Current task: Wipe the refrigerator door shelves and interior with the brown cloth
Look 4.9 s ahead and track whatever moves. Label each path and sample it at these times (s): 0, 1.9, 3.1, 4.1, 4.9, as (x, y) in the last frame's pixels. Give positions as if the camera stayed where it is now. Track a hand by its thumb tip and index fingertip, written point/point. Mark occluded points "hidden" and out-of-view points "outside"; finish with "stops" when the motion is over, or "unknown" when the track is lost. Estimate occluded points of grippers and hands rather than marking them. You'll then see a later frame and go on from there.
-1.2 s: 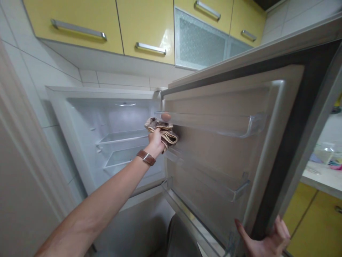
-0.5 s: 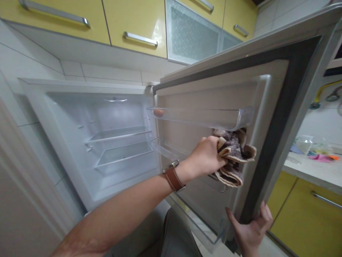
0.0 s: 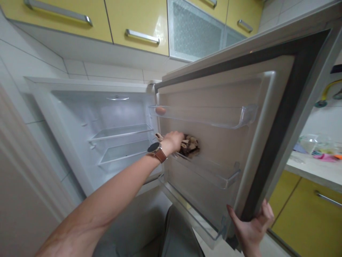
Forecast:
brown patterned cloth: (187, 145) (185, 241) outside (263, 189) (247, 231)
refrigerator door with clear shelves: (209, 146) (213, 136) (203, 144) (200, 139) (202, 141)
left hand: (176, 147)/(181, 143) (184, 212)/(188, 214) (197, 200)/(198, 202) (199, 200)/(199, 203) (197, 202)/(198, 205)
right hand: (227, 205)/(264, 200) (199, 224)/(189, 227) outside (246, 190)/(249, 190) (234, 234)/(234, 229)

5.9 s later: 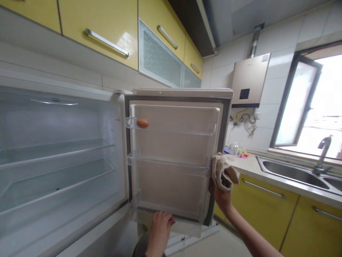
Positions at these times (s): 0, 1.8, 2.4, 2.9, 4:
brown patterned cloth: (223, 172) (184, 107) (166, 121) (190, 122) (173, 123)
left hand: (171, 220)/(173, 224) (170, 223)/(173, 226) (169, 224)/(172, 227) (169, 224)/(171, 228) (173, 165)/(164, 167)
right hand: (214, 180)/(213, 174) (179, 92)/(187, 97) (159, 123)/(157, 123) (188, 117)/(189, 116) (168, 128)/(166, 124)

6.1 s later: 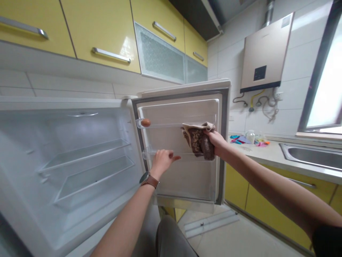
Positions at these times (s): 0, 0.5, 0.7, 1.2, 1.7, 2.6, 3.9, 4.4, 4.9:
brown patterned cloth: hidden (161, 138) (161, 139) (209, 148) (215, 193) (184, 201) (135, 137) (151, 147) (118, 109)
refrigerator door with clear shelves: (181, 146) (178, 145) (179, 145) (180, 145) (182, 145) (182, 145) (188, 151) (190, 151) (187, 157)
left hand: (180, 157)/(172, 161) (177, 157)/(171, 160) (178, 157)/(172, 160) (178, 157)/(173, 159) (196, 173)/(195, 152) (180, 194)/(180, 175) (126, 124)/(126, 123) (138, 130)/(141, 130) (131, 110)/(132, 108)

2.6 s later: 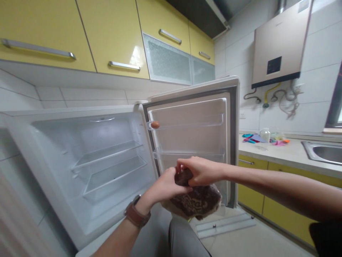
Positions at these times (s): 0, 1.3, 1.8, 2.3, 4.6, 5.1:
brown patterned cloth: (193, 197) (147, 138) (162, 147) (132, 114) (163, 121) (153, 124)
refrigerator door with clear shelves: (190, 146) (197, 150) (198, 151) (196, 156) stops
brown egg: (155, 125) (155, 125) (155, 125) (155, 125) (170, 125) (169, 125)
left hand: (190, 190)/(189, 173) (139, 126)/(139, 125) (149, 132)/(152, 132) (143, 113)/(144, 112) (165, 117)/(167, 117) (151, 122)/(154, 122)
right hand: (191, 184)/(179, 173) (230, 128)/(239, 120) (229, 131)/(241, 119) (228, 134)/(243, 119) (228, 137)/(242, 119) unknown

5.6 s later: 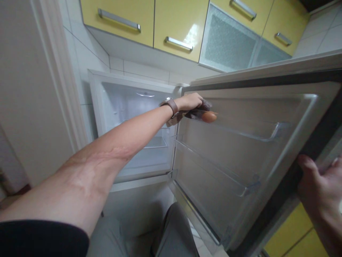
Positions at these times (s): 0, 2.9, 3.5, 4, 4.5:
brown patterned cloth: (194, 110) (152, 193) (140, 202) (152, 161) (155, 165)
refrigerator door with clear shelves: (227, 158) (203, 142) stops
brown egg: (209, 117) (220, 117) hidden hidden hidden
left hand: (200, 106)/(200, 108) (151, 180)/(154, 175) (139, 185)/(140, 183) (133, 180)/(135, 173) (137, 180)/(140, 167)

